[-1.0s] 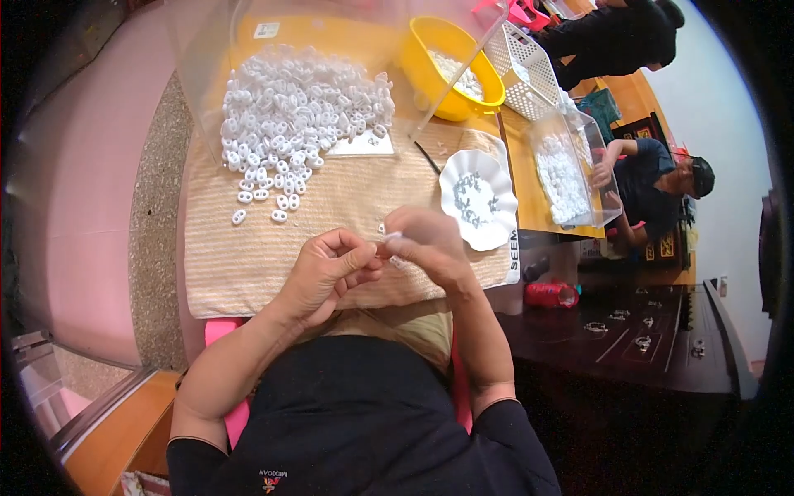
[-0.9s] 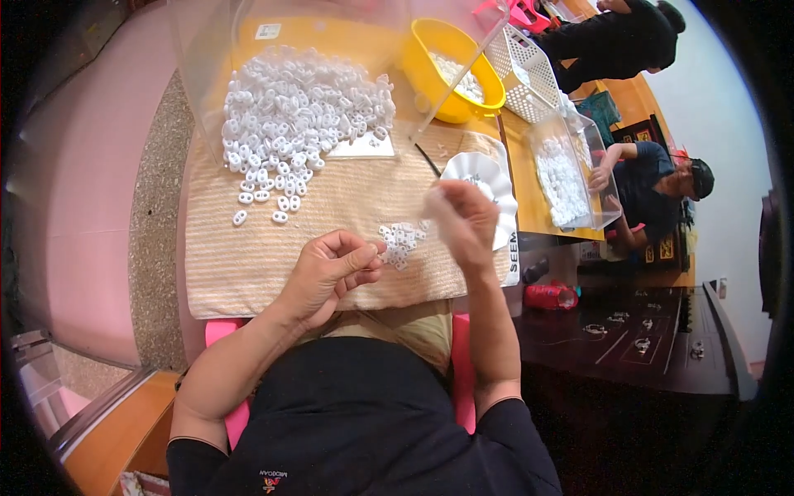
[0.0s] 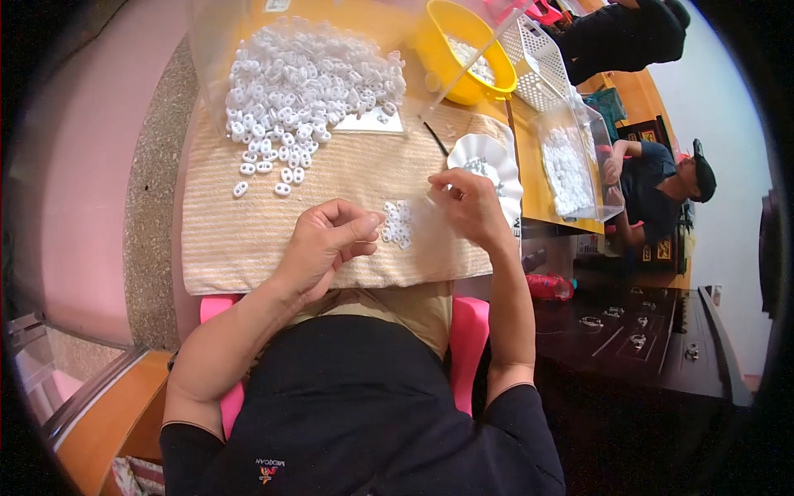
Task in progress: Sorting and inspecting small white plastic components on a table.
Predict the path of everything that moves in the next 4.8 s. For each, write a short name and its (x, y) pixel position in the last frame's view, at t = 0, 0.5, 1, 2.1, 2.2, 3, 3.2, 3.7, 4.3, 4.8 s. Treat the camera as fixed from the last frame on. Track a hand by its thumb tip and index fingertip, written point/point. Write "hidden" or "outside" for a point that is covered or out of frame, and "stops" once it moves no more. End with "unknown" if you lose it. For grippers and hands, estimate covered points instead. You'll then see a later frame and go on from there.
left hand: (370, 220)/(367, 222) (370, 220)/(367, 222) (374, 225)/(372, 224) (373, 223)/(374, 229) (373, 224)/(374, 229) (375, 231)/(376, 229) (375, 231)/(375, 229) (377, 232)/(380, 225) stops
right hand: (439, 190)/(437, 180) (420, 210)/(419, 204) (416, 213)/(415, 201) (489, 202)/(491, 191) (491, 201)/(492, 190) (486, 199)/(485, 193) (490, 199)/(489, 192) (428, 227)/(426, 221) (393, 231)/(390, 228) (395, 232)/(391, 229)

